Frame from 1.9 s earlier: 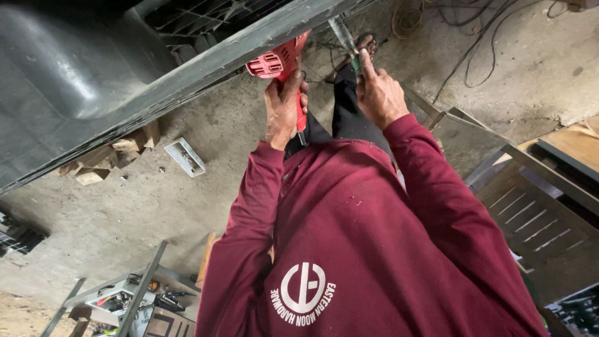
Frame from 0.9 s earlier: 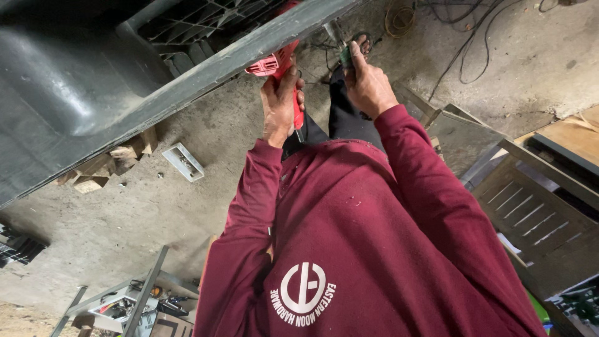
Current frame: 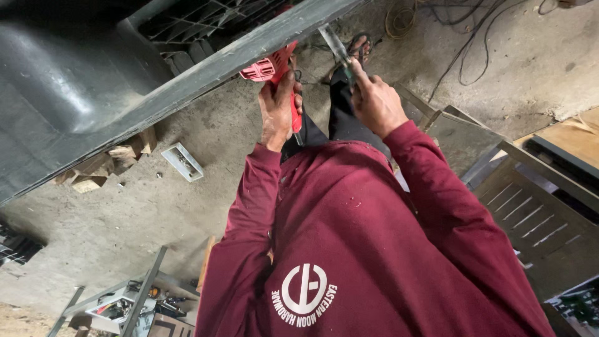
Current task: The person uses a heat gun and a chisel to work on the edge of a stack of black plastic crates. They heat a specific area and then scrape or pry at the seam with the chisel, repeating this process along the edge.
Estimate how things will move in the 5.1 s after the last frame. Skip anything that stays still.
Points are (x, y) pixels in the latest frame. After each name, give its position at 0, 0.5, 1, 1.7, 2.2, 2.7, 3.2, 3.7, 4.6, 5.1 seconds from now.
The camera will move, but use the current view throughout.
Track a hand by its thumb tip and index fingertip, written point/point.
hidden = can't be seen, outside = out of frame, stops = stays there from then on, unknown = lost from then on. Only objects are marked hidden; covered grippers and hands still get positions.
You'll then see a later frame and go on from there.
red heat gun: (278, 68) (281, 66) (280, 65) (280, 62) (280, 60) (283, 61) (285, 61) (283, 59) (282, 31) (283, 28)
green-handled chisel: (346, 64) (345, 57) (348, 54) (344, 59) (345, 58) (360, 47) (364, 42) (366, 43) (366, 48) (363, 48)
left hand: (290, 74)/(292, 76) (290, 73)/(292, 73) (288, 68)/(291, 73) (290, 66)/(295, 67) (289, 62)/(292, 67) (292, 61)/(298, 66) (297, 66)/(298, 68) (291, 59)/(297, 64) (291, 55)/(298, 64) (294, 52)/(298, 60)
right hand: (357, 95)/(356, 59) (350, 86)/(352, 47) (352, 89)/(357, 46) (348, 88)/(354, 47) (348, 87)/(355, 48) (364, 67)/(367, 33) (370, 62)/(374, 28) (372, 65)/(375, 27) (374, 70)/(377, 32) (372, 73)/(375, 35)

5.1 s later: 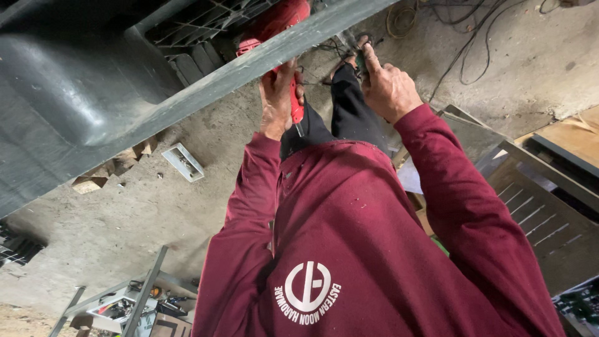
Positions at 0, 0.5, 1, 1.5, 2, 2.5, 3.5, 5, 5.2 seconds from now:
red heat gun: (279, 36) (278, 34) (276, 31) (275, 32) (276, 63) (275, 33) (275, 30) (279, 34) (278, 36)
green-handled chisel: (358, 54) (356, 56) (347, 67) (340, 72) (338, 63) (339, 66) (343, 61) (360, 45) (358, 49)
left hand: (290, 59)/(294, 66) (289, 58)/(294, 65) (286, 61)/(291, 68) (285, 63)/(288, 68) (287, 62)/(291, 73) (287, 63)/(289, 72) (288, 61)/(290, 68) (294, 69)/(299, 77) (296, 69)/(301, 77)
right hand: (367, 79)/(369, 42) (363, 82)/(370, 51) (347, 94)/(360, 80) (340, 98)/(350, 83) (338, 88)/(349, 74) (336, 93)/(352, 71) (340, 79)/(344, 75) (365, 70)/(372, 34) (363, 73)/(371, 38)

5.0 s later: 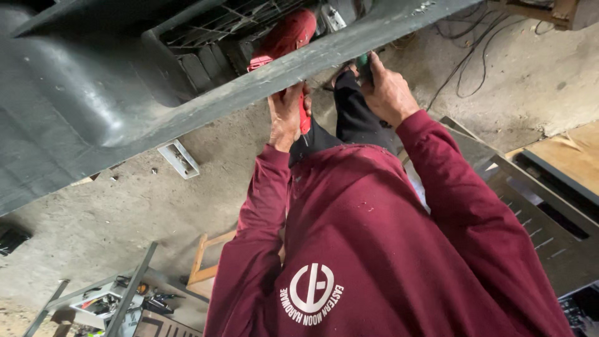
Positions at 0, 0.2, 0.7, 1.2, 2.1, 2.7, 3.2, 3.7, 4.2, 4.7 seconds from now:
right hand: (366, 84)/(374, 51) (364, 87)/(373, 54) (360, 91)/(373, 57) (358, 91)/(373, 61) (354, 81)/(351, 65) (356, 81)/(354, 65) (356, 82)/(356, 64) (352, 82)/(352, 63) (351, 83)/(355, 59) (354, 75)/(349, 68)

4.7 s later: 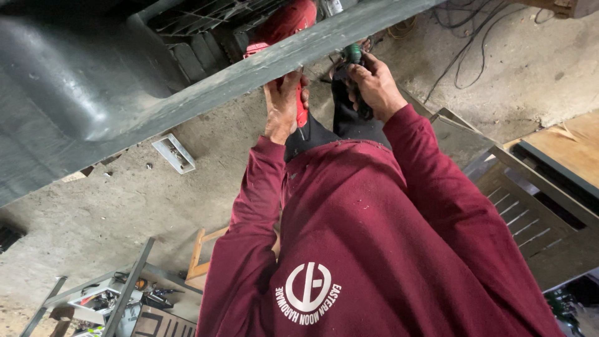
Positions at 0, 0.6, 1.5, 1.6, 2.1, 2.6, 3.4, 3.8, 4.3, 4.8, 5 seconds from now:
green-handled chisel: (353, 52) (363, 67) (350, 59) (349, 59) (359, 66) (358, 67) (357, 61) (351, 56) stops
right hand: (351, 66)/(346, 60) (364, 93)/(366, 66) (351, 91)/(365, 50) (349, 90)/(364, 51) (357, 93)/(363, 58) (361, 99)/(371, 66) (358, 95)/(367, 57) (352, 89)/(365, 49) (348, 87)/(360, 50) (345, 87)/(356, 54) (346, 85)/(352, 52)

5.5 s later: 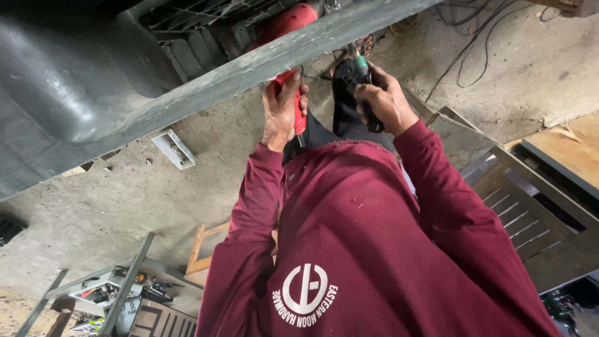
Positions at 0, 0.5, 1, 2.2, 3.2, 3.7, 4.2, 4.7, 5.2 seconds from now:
red heat gun: (285, 30) (284, 28) (283, 29) (278, 38) (282, 77) (283, 75) (281, 76) (285, 73) (287, 69)
green-handled chisel: (359, 62) (358, 59) (354, 57) (349, 60) (360, 71) (362, 71) (364, 72) (380, 85) (387, 86)
left hand: (296, 74)/(298, 73) (293, 73)/(296, 75) (295, 73)/(297, 74) (291, 75)/(293, 78) (295, 83)/(297, 83) (297, 84)/(300, 85) (297, 86)/(300, 86) (301, 89)/(303, 88) (303, 88)/(305, 85)
right hand: (360, 90)/(361, 58) (359, 92)/(367, 53) (354, 89)/(365, 49) (341, 80)/(355, 48) (362, 97)/(359, 69) (363, 97)/(359, 72) (365, 100)/(364, 72) (386, 113)/(386, 100) (397, 109)/(396, 92)

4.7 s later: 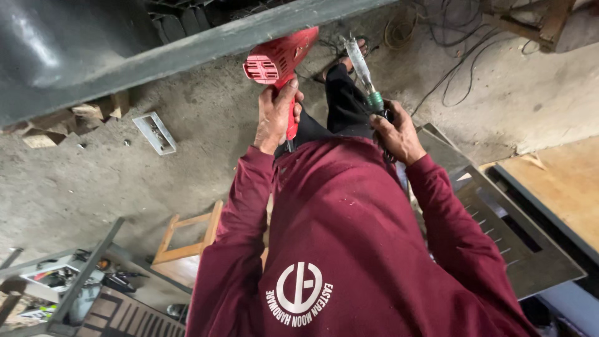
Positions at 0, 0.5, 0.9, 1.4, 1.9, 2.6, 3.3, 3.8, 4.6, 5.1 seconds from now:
red heat gun: (280, 64) (282, 61) (286, 60) (280, 53) (274, 49) (265, 50) (262, 49) (257, 54) stops
green-handled chisel: (371, 90) (377, 92) (379, 83) (372, 85) (351, 86) (333, 71) (331, 66) (333, 75) (336, 61) (332, 63)
left hand: (294, 82)/(296, 82) (296, 81)/(298, 79) (301, 79)/(301, 78) (294, 75)/(294, 78) (285, 73)/(286, 75) (277, 74)/(278, 74) (274, 72)/(278, 77) (270, 78)/(273, 75) stops
right hand: (374, 118)/(375, 105) (385, 116)/(385, 99) (387, 107)/(385, 93) (377, 111)/(378, 94) (351, 115)/(359, 95) (334, 100)/(343, 67) (333, 96)/(341, 64) (341, 104)/(344, 74) (340, 97)/(345, 59) (338, 96)/(341, 62)

